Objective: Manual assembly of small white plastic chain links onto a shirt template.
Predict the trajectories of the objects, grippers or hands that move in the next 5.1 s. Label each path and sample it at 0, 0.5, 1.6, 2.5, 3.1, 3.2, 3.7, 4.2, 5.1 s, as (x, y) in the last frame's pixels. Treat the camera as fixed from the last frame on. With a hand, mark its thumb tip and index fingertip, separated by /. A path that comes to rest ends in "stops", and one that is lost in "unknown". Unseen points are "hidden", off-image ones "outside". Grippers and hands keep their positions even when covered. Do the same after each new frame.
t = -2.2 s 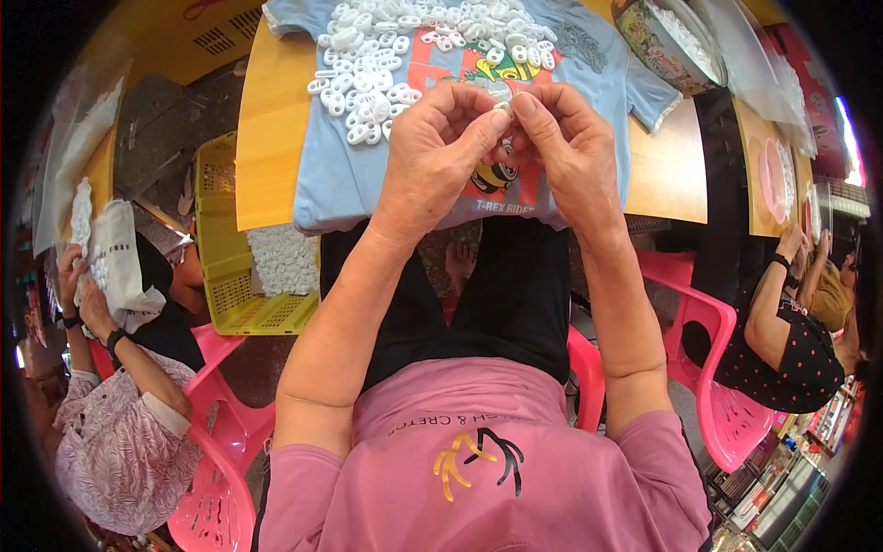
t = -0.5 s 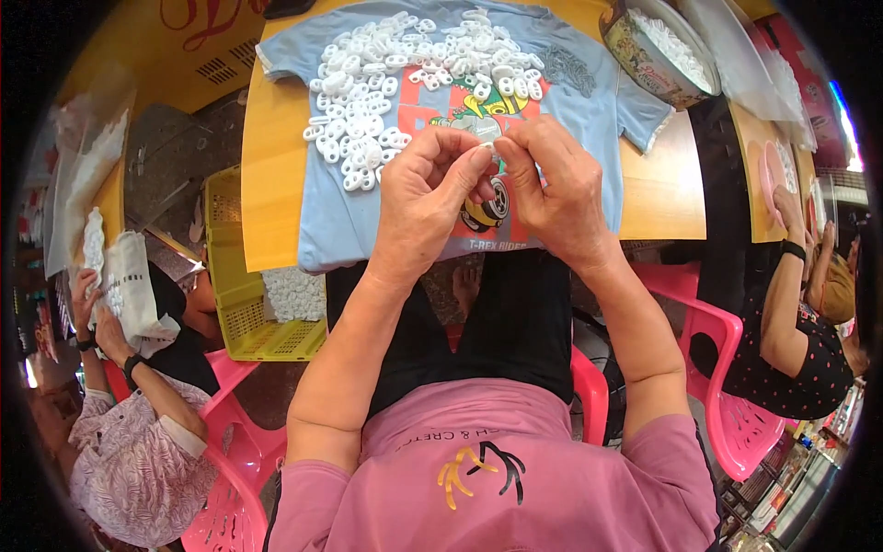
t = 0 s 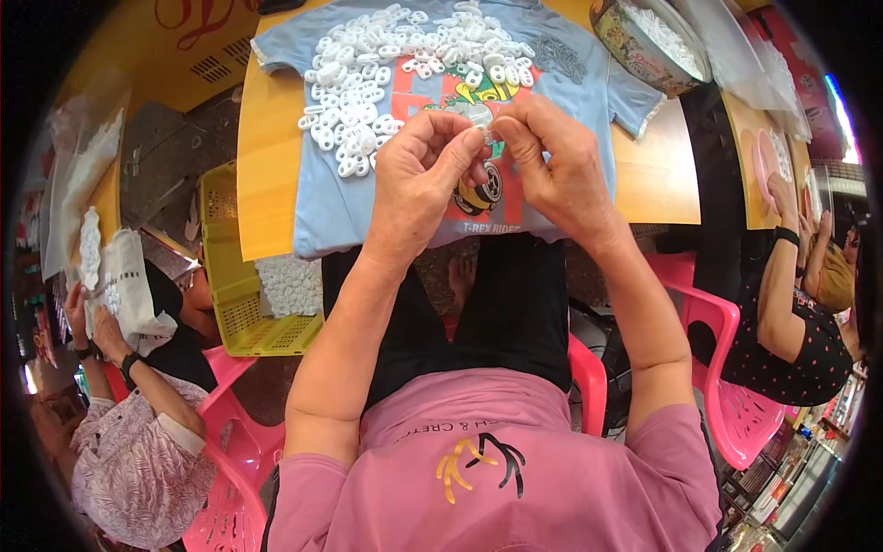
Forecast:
white plastic link piece: (484, 130) (481, 136) hidden (471, 121) (465, 117) (464, 116) (462, 111) (451, 108) (456, 105)
white plastic link piece: hidden hidden hidden (492, 108) (489, 110) (493, 108) (479, 101) (472, 95) (460, 100)
right hand: (502, 125)/(507, 121) (494, 133)/(502, 134) (474, 72)/(485, 62) (511, 103)/(485, 85) (504, 109)/(486, 92) (507, 108)/(490, 91) (493, 102)/(481, 83) (488, 97)/(477, 77) (478, 112)/(469, 89)

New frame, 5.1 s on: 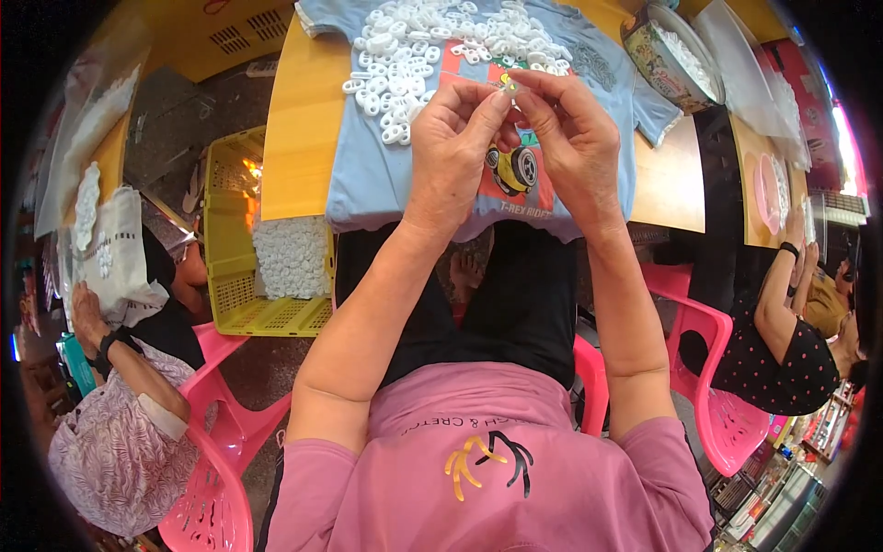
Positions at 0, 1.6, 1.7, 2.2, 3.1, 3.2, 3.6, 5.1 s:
white plastic link piece: (506, 90) (574, 167) (519, 155) (236, 150) hidden hidden hidden hidden
white plastic link piece: (510, 86) (575, 165) (520, 153) (236, 150) hidden hidden hidden hidden
left hand: (502, 94)/(502, 97) (585, 171)/(604, 179) (589, 173)/(607, 180) (254, 152)/(263, 99) (256, 184)/(253, 173) (266, 167)/(265, 153) (450, 65)/(450, 54) (517, 85)/(512, 78)
right hand: (526, 99)/(519, 77) (600, 188)/(587, 120) (607, 190)/(593, 122) (625, 169)/(626, 138) (596, 152)/(594, 140) stops

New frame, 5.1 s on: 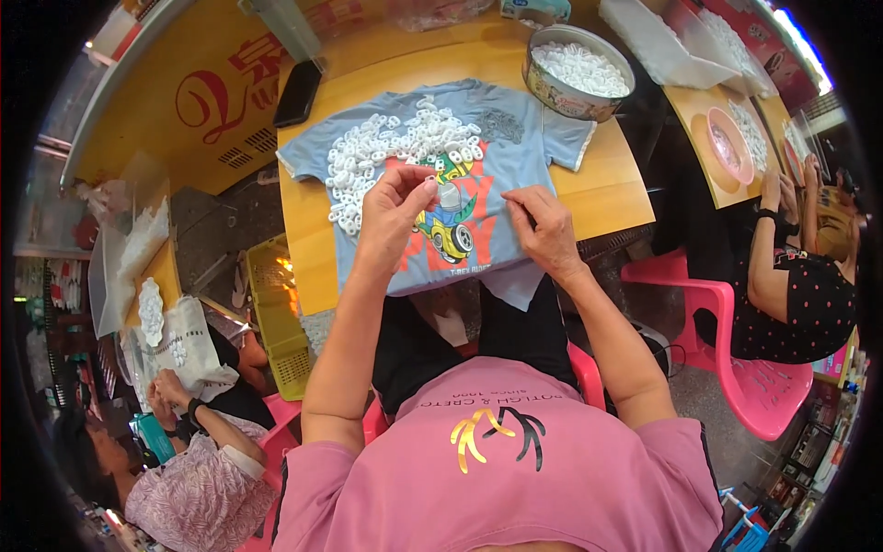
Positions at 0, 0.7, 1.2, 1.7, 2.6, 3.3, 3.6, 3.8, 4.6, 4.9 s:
white plastic link piece: (436, 177) (477, 196) (475, 191) (474, 191) (469, 187) stops
left hand: (432, 183)/(430, 176) (476, 199)/(476, 191) (475, 196)/(476, 188) (474, 195)/(471, 191) (467, 191)/(466, 186) stops
right hand: (516, 203)/(511, 196) (516, 150)/(517, 143) (535, 148)/(537, 143) (512, 142)/(517, 139) (517, 138)/(517, 129) (512, 142)/(518, 139) (509, 139)/(515, 136) (503, 139)/(510, 135) (515, 166)/(517, 162) (511, 166)/(510, 157)

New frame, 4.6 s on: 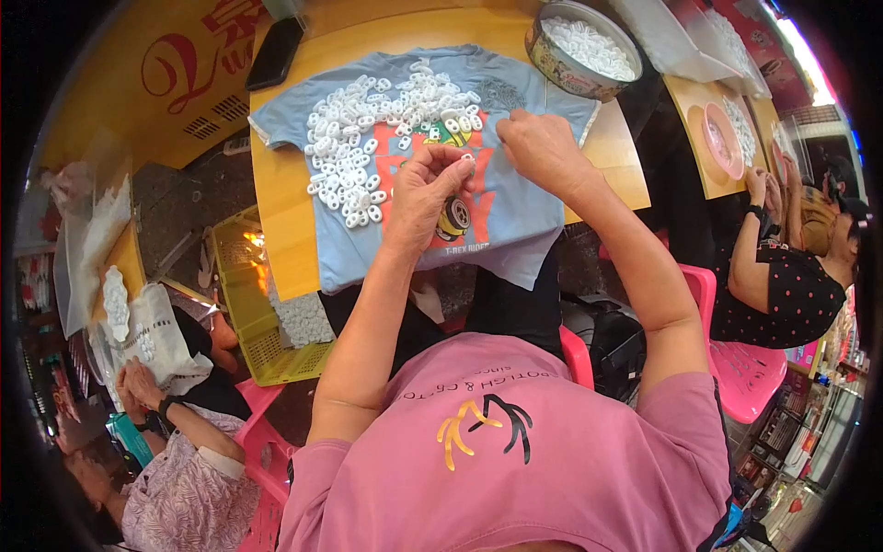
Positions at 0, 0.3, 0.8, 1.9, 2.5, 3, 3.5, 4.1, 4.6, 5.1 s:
white plastic link piece: (468, 157) (469, 157) (470, 155) (469, 161) (473, 167) (470, 163) (474, 168) (367, 198) (338, 257) (400, 230)
white plastic link piece: (396, 193) (396, 193) (396, 193) (396, 193) (396, 193) (396, 193) (396, 193) (396, 193) (407, 188) (419, 183)
left hand: (467, 163)/(463, 156) (468, 163)/(467, 154) (470, 161)/(469, 158) (471, 165)/(471, 163) (471, 168)/(473, 167) (466, 166)/(467, 165) (472, 169)/(473, 169) (359, 203)/(358, 197) (335, 264)/(337, 258) (398, 239)/(400, 227)
right hand: (513, 140)/(515, 136) (512, 140)/(511, 130) (487, 152)/(479, 153) (480, 158)/(477, 162) (488, 166)/(491, 161) (486, 164)/(491, 159) (483, 170)/(484, 169) (418, 138)/(419, 132) (400, 192)/(398, 176) (431, 188)/(418, 171)

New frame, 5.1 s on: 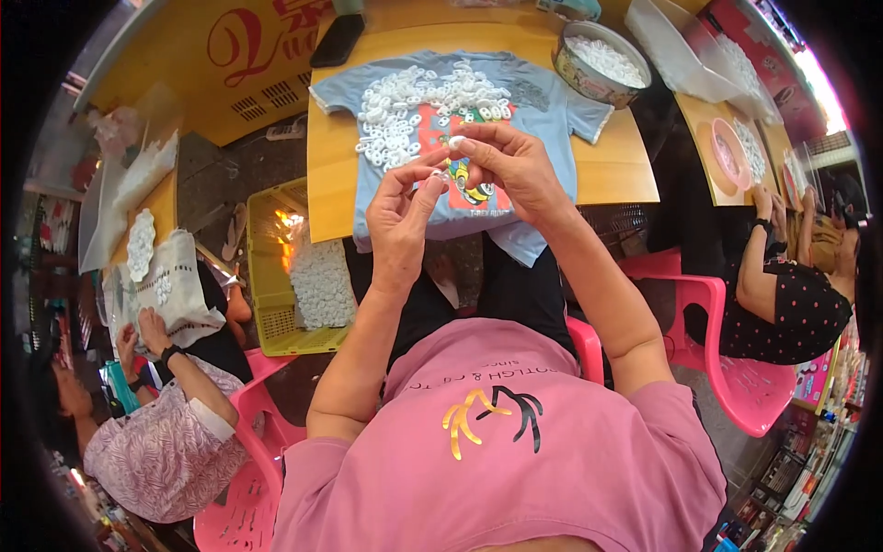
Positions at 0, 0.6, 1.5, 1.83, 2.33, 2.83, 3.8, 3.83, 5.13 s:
white plastic link piece: (437, 172) (479, 159) (491, 155) (498, 164) (500, 159) (501, 162) (493, 161) (493, 161) hidden
white plastic link piece: (457, 144) (505, 152) (513, 148) (518, 151) (518, 152) (514, 158) (508, 159) (507, 159) hidden
left hand: (435, 179)/(437, 170) (474, 159)/(475, 157) (488, 161)/(488, 150) (495, 171)/(495, 160) (498, 164)/(496, 162) (501, 164)/(498, 165) (487, 159)/(494, 153) (487, 160)/(497, 151) (283, 271)/(260, 254)
right hand: (466, 144)/(456, 135) (521, 152)/(510, 153) (531, 155)/(515, 132) (528, 153)/(510, 142) (531, 152)/(515, 137) (529, 159)/(515, 142) (524, 160)/(516, 129) (523, 161)/(515, 128) (455, 120)/(451, 115)

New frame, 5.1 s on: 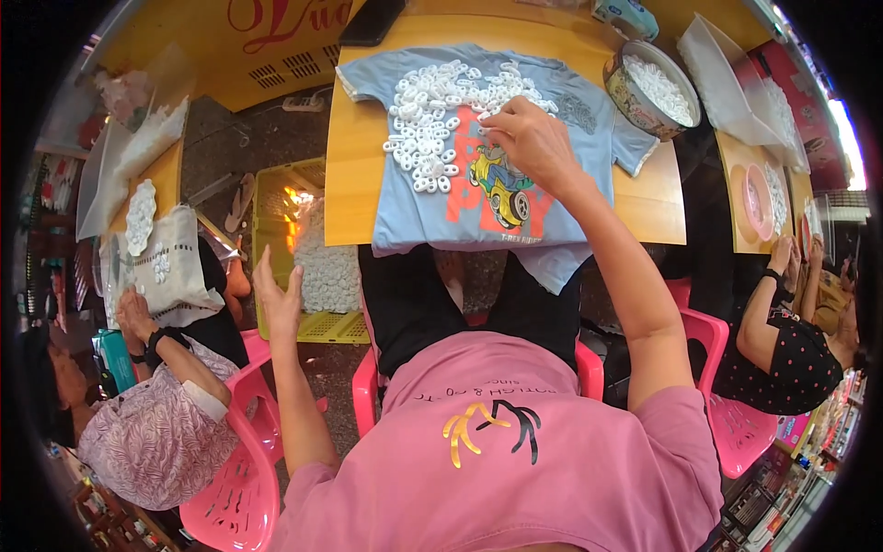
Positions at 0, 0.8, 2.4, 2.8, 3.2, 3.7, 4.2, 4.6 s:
white plastic link piece: (484, 131) (530, 186) (538, 166) (535, 173) (524, 163) stops
left hand: (290, 263)/(267, 243) (523, 194)/(535, 172) (536, 168)/(533, 164) (532, 176)/(528, 171) (524, 168)/(520, 163) (522, 163)/(520, 158) stops
right hand: (496, 127)/(492, 121) (542, 179)/(532, 188) (555, 178)/(555, 172) (572, 142)/(576, 139) (573, 139)/(577, 135) (577, 145)/(580, 141) (568, 150)/(568, 140) (590, 142)/(590, 135)

